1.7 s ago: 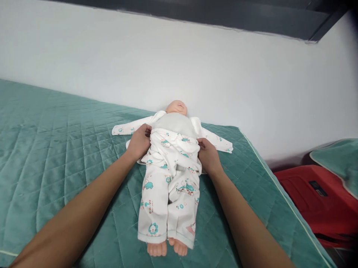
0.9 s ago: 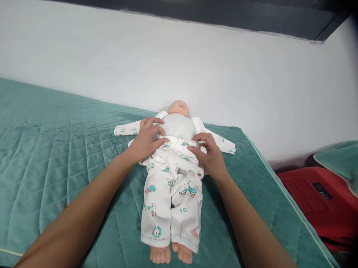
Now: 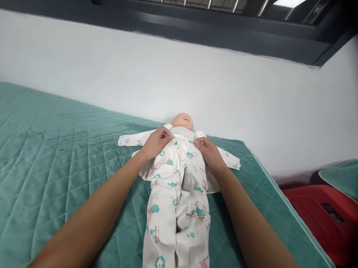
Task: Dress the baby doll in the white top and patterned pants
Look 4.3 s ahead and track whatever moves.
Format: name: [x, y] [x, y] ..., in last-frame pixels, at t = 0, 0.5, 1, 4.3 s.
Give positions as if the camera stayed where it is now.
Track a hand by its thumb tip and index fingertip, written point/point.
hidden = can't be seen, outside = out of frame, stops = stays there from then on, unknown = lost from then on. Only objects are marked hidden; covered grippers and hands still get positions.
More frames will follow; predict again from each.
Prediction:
left hand: [173, 136]/[170, 137] [163, 144]/[162, 146] [160, 145]/[159, 147] [170, 150]/[170, 150]
right hand: [195, 141]/[197, 145] [199, 152]/[201, 152] [201, 153]/[201, 153] [193, 155]/[189, 147]

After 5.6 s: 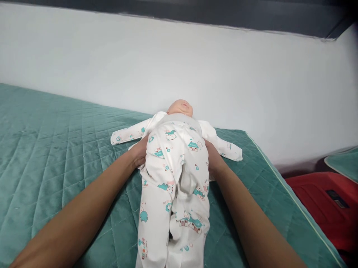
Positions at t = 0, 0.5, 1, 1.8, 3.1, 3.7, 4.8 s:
white patterned baby pants: [175, 188] [175, 188] [175, 189] [176, 190] [176, 178] [175, 185] [175, 181]

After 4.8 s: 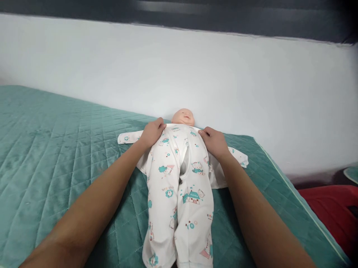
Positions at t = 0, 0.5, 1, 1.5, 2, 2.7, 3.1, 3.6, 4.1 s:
white patterned baby pants: [180, 186] [180, 186] [180, 188] [178, 190] [178, 190] [177, 193] [174, 202] [173, 204] [178, 198]
left hand: [165, 125]/[162, 128] [167, 126]/[165, 129] [167, 131]/[171, 127] [148, 149]/[153, 138] outside/[156, 263] outside outside outside outside
right hand: [201, 130]/[202, 138] [199, 131]/[198, 134] [194, 136]/[188, 128] [200, 165]/[199, 143] [204, 261]/[198, 224] outside/[168, 263] outside outside outside/[201, 262]

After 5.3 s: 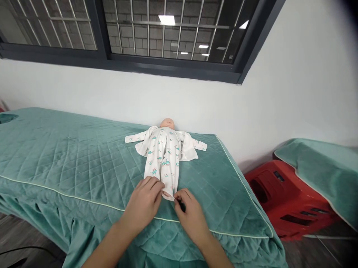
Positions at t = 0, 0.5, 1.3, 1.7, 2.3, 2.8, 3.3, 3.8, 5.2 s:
left hand: [160, 190]/[165, 191] [146, 163]/[150, 156] [159, 158]/[161, 152] [152, 159]/[155, 155] [147, 161]/[152, 159] [140, 150]/[139, 150] [138, 146]/[134, 148] [134, 144]/[133, 147] [135, 144]/[135, 148]
right hand: [179, 200]/[173, 201] [181, 165]/[174, 160] [178, 162]/[175, 163] [181, 166]/[175, 166] [183, 168]/[176, 170] [179, 166]/[178, 169] [192, 151]/[193, 150] [196, 145]/[191, 144] [165, 130]/[165, 131]

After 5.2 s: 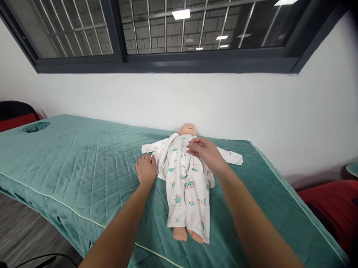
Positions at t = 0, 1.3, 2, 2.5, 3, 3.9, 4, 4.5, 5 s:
white long-sleeved baby top: [183, 157] [189, 157] [192, 157] [190, 153] [189, 155] stops
left hand: [153, 156]/[152, 160] [153, 157]/[153, 161] [158, 155]/[161, 157] [177, 145]/[180, 145] [186, 136]/[189, 136] [188, 134]/[189, 135] [189, 135]/[190, 136] [188, 132]/[189, 134] [188, 135]/[190, 135]
right hand: [190, 144]/[190, 144] [195, 167]/[195, 171] [188, 162]/[199, 174] [206, 144]/[208, 157] [191, 137]/[197, 141] [193, 135]/[191, 137] stops

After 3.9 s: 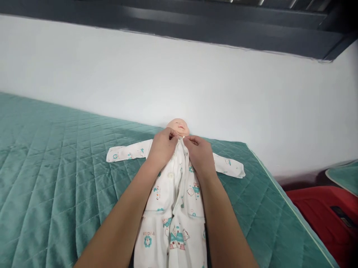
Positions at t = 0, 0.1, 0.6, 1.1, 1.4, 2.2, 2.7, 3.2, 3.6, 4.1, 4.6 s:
left hand: [177, 137]/[179, 139] [178, 138]/[180, 139] [177, 134]/[180, 137] [178, 138]/[180, 139] [177, 138]/[179, 137] [177, 141]/[176, 138] [182, 144]/[182, 139] [178, 146]/[180, 138] [174, 141]/[182, 137] [171, 142]/[183, 141] [167, 144]/[173, 143]
right hand: [185, 138]/[182, 141] [184, 139]/[181, 141] [184, 139]/[181, 139] [182, 142]/[180, 139] [181, 142]/[180, 140] [176, 145]/[180, 141] [176, 148]/[180, 143] [173, 150]/[179, 139] [175, 149]/[179, 139] [178, 150]/[183, 149] [183, 153]/[187, 160]

